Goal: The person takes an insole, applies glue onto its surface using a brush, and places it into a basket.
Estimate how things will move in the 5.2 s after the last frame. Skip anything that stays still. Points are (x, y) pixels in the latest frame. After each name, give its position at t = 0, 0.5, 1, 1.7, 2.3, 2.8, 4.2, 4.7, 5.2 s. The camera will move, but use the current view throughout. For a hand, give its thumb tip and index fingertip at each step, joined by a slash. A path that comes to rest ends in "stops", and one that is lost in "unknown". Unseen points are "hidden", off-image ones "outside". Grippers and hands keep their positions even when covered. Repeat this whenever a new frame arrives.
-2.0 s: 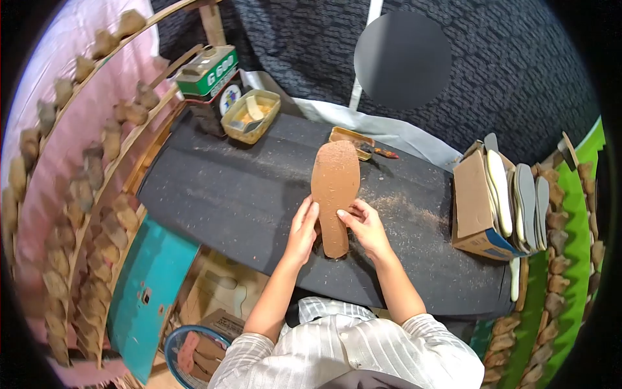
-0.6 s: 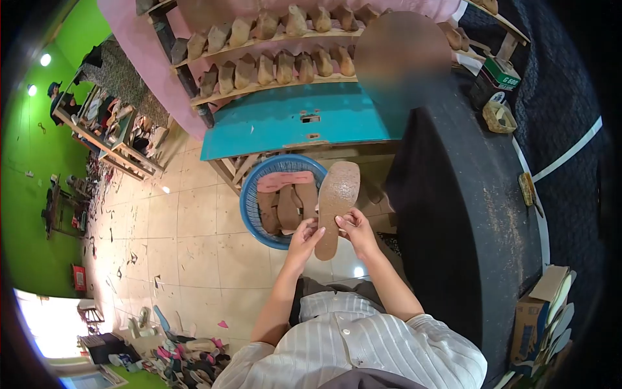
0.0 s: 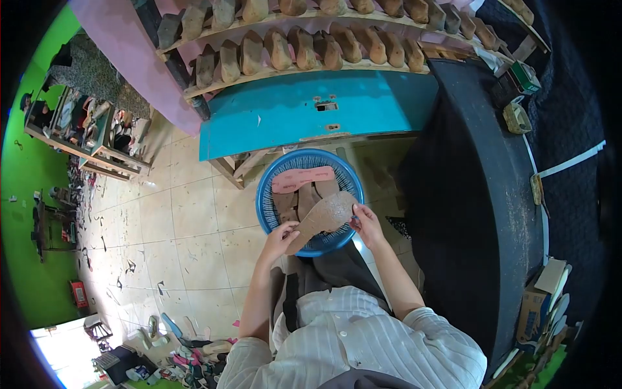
brown insole: (322, 220) (313, 202) (313, 197) (312, 196) (311, 197) (311, 197) hidden hidden hidden
brown insole with cream back: (558, 290) (558, 290) (558, 290) (558, 290) (558, 290) (558, 290) (561, 287) (571, 277) (565, 242)
left hand: (299, 232)/(297, 223) (297, 219)/(296, 198) (296, 209)/(296, 192) (296, 210)/(294, 198) (311, 226)/(308, 223) (422, 244)/(422, 240) (542, 273)/(545, 272) (536, 275)/(538, 274) (540, 233)/(542, 231)
right hand: (357, 205)/(354, 207) (339, 202)/(341, 203) (336, 202)/(338, 201) (339, 206)/(341, 206) (381, 241)/(380, 240) (465, 296)/(466, 296) (554, 291)/(560, 294) (562, 289)/(568, 289) (566, 253)/(562, 243)

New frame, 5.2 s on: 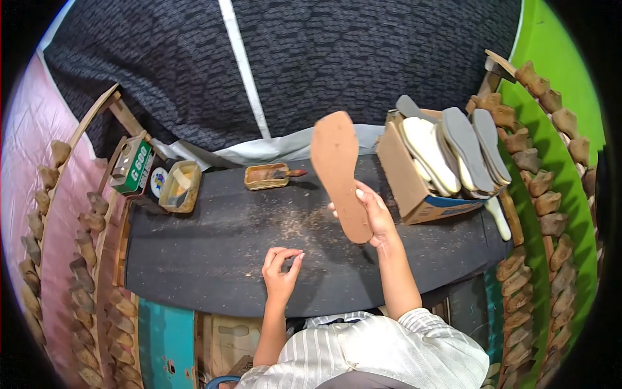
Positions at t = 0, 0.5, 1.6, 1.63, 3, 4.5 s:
brown insole with cream back: (339, 175) (235, 221) (231, 226) (231, 226) (237, 228) (196, 205)
glue brush with dark red handle: (285, 174) (285, 174) (263, 172) (262, 174) (262, 189) (272, 169)
left hand: (300, 256)/(298, 254) (228, 224)/(246, 211) (221, 232)/(250, 220) (222, 232)/(251, 221) (230, 237)/(261, 236) (183, 214)/(207, 196)
right hand: (355, 192)/(340, 183) (266, 231)/(259, 230) (271, 176)/(272, 165) (268, 179)/(269, 168) (270, 182)/(272, 176) (271, 161)/(278, 160)

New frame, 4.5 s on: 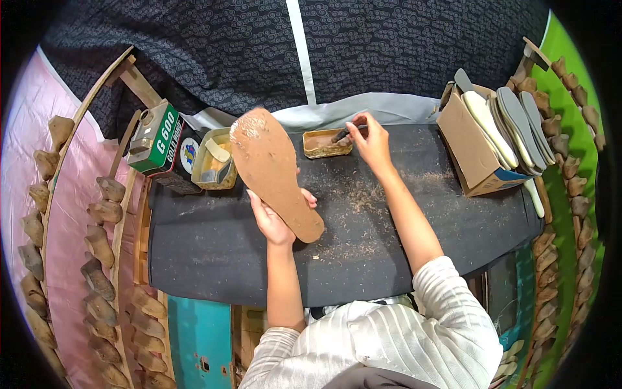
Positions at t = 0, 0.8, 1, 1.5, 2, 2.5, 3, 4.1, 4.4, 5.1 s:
brown insole with cream back: (273, 175) (307, 169) (313, 171) (315, 173) (308, 171) (305, 171) (300, 169) (288, 170) stops
glue brush with dark red handle: (345, 133) (357, 144) (332, 176) (332, 189) (338, 208) (337, 209) (328, 195) (342, 133) (338, 160) (326, 221)
left hand: (247, 189)/(280, 163) (280, 180)/(320, 168) (284, 182)/(313, 169) (287, 180)/(314, 167) (283, 179)/(314, 162) (281, 177)/(320, 165) (278, 181)/(309, 163) (264, 178)/(290, 158) stops
right hand: (348, 123)/(355, 123) (363, 165)/(375, 147) (333, 198)/(344, 182) (334, 208)/(339, 194) (340, 227)/(345, 211) (341, 232)/(343, 218) (338, 219)/(341, 203) (350, 138)/(345, 131) (349, 174)/(346, 160) (335, 242)/(337, 232)

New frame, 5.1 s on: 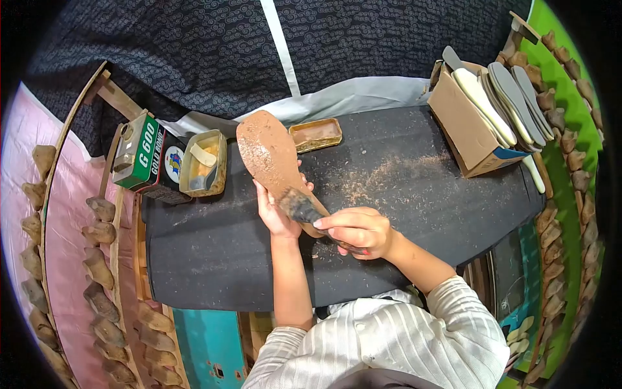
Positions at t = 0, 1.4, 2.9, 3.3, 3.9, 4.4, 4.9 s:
brown insole with cream back: (277, 172) (266, 181) (300, 177) (312, 186) (318, 191) stops
glue brush with dark red handle: (320, 222) (334, 240) (343, 149) (357, 183) (368, 210) (394, 172) (393, 180)
left hand: (253, 181)/(281, 157) (236, 192)/(256, 163) (273, 187)/(303, 168) (282, 201)/(314, 184) (283, 197)/(318, 180) (294, 200)/(331, 187) (291, 200)/(330, 188)
right hand: (332, 244)/(332, 234) (347, 260)/(344, 252) (353, 169)/(354, 149) (365, 214)/(372, 200) (381, 226)/(381, 220) (400, 192)/(412, 181) (403, 211)/(409, 198)

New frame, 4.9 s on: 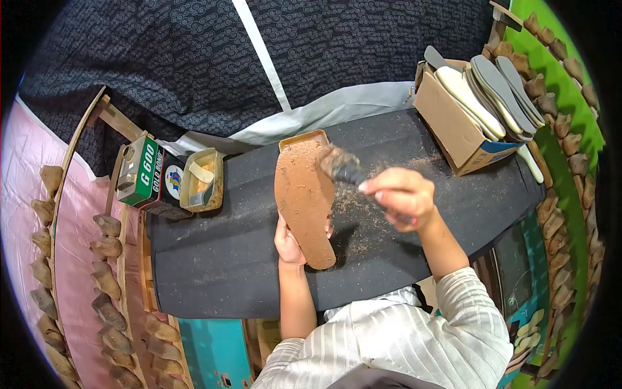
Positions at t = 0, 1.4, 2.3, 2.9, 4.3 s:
brown insole with cream back: (304, 203) (285, 200) (280, 203) stops
glue brush with dark red handle: (362, 184) (312, 150) (311, 188) (310, 232) (298, 218)
left hand: (278, 210)/(313, 197) (262, 212)/(288, 191) (258, 213)/(284, 192) (252, 215)/(272, 193) (253, 216)/(273, 193)
right hand: (375, 212)/(377, 199) (330, 163)/(325, 147) (324, 202)/(316, 190) (324, 238)/(310, 235) (319, 234)/(305, 226)

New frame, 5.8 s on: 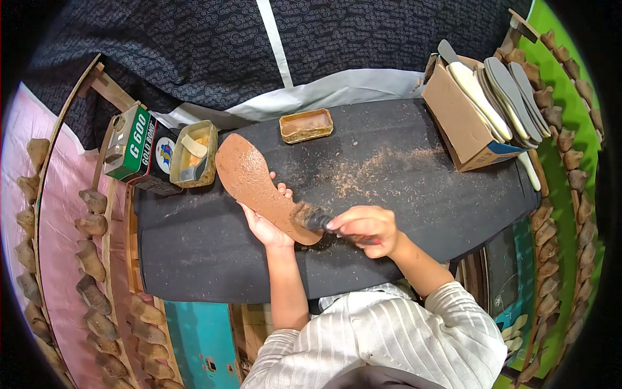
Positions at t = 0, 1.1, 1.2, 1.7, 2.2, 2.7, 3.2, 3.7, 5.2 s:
brown insole with cream back: (261, 190) (262, 189) (263, 186) (259, 188) (263, 188) (259, 188) (258, 187) (264, 186) (332, 235)
glue brush with dark red handle: (331, 226) (342, 213) (323, 228) (355, 217) (346, 234) (352, 220) (311, 116) (324, 120) (346, 134)
left hand: (238, 200)/(256, 172) (236, 202)/(256, 173) (240, 200)/(262, 173) (236, 201)/(258, 172) (238, 199)/(261, 173) (235, 201)/(257, 173) (237, 200)/(258, 174) (242, 198)/(264, 173) (339, 260)/(315, 246)
right hand: (354, 237)/(347, 232) (359, 230)/(354, 216) (346, 244)/(333, 233) (372, 219)/(363, 212) (365, 234)/(357, 232) (369, 216)/(358, 215) (326, 105)/(323, 107) (341, 116)/(340, 112) (343, 234)/(332, 222)

